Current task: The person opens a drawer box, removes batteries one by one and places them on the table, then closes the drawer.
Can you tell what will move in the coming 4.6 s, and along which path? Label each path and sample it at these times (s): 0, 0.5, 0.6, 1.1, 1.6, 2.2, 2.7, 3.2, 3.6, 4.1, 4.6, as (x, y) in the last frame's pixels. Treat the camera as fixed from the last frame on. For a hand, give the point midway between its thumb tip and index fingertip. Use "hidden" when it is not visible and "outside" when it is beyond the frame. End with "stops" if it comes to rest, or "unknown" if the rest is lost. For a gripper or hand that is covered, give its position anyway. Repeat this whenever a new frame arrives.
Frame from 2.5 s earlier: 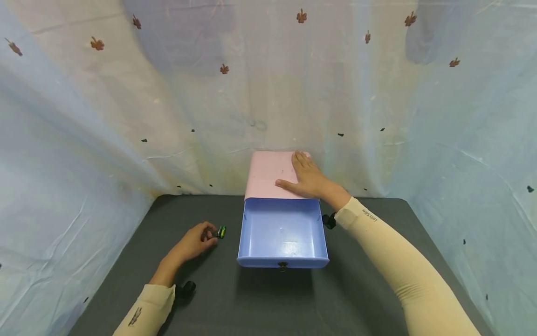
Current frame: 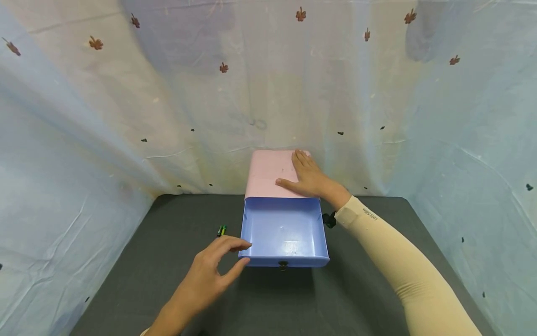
blue plastic drawer: (284, 233) (284, 233) (284, 233) (284, 233) (284, 233) (284, 233) (284, 233) (284, 234) (283, 230) (283, 224) (283, 220)
left hand: (246, 257) (254, 274) (256, 278) (266, 281) (272, 280) (279, 278) (280, 276) (280, 274) (279, 266) (280, 254) (280, 244)

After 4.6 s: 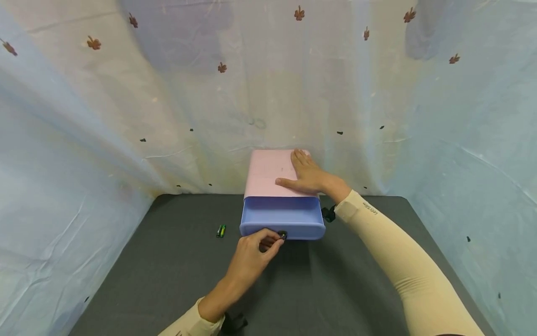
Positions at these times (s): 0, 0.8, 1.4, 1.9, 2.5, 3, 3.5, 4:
blue plastic drawer: (282, 219) (282, 211) (282, 208) (281, 205) stops
left hand: (279, 243) (279, 227) (279, 220) (280, 214) stops

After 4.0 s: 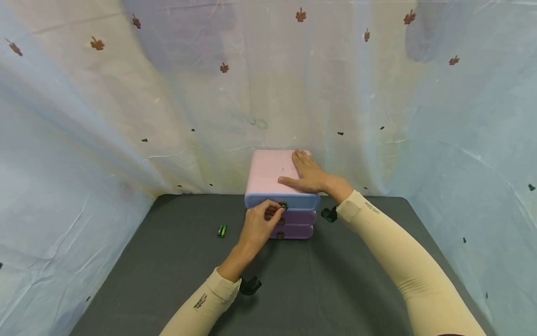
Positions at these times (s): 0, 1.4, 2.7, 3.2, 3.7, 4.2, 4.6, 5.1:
left hand: (280, 211) (273, 226) (279, 226) (280, 226) (280, 227) (280, 229) (279, 231) (278, 235)

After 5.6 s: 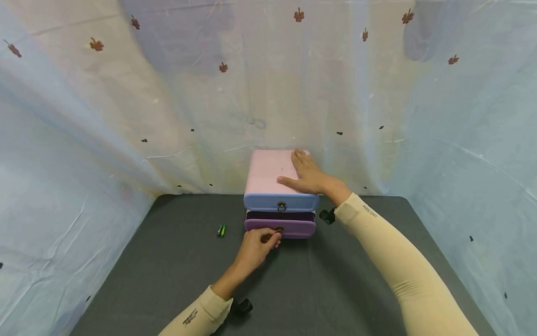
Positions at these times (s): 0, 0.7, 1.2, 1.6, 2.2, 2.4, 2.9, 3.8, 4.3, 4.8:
purple plastic drawer: (280, 224) (280, 228) (280, 229) (281, 232) (280, 236) (280, 237) (281, 239) (280, 243) stops
left hand: (277, 238) (277, 246) (277, 250) (278, 256) (277, 263) (277, 266) (278, 272) (277, 281) (279, 285) (279, 286)

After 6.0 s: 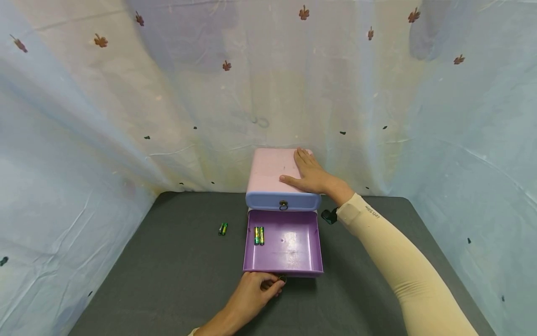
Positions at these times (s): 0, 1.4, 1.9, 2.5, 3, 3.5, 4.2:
left hand: (281, 286) (281, 295) (284, 295) (269, 266) (253, 244) (256, 239) (260, 237)

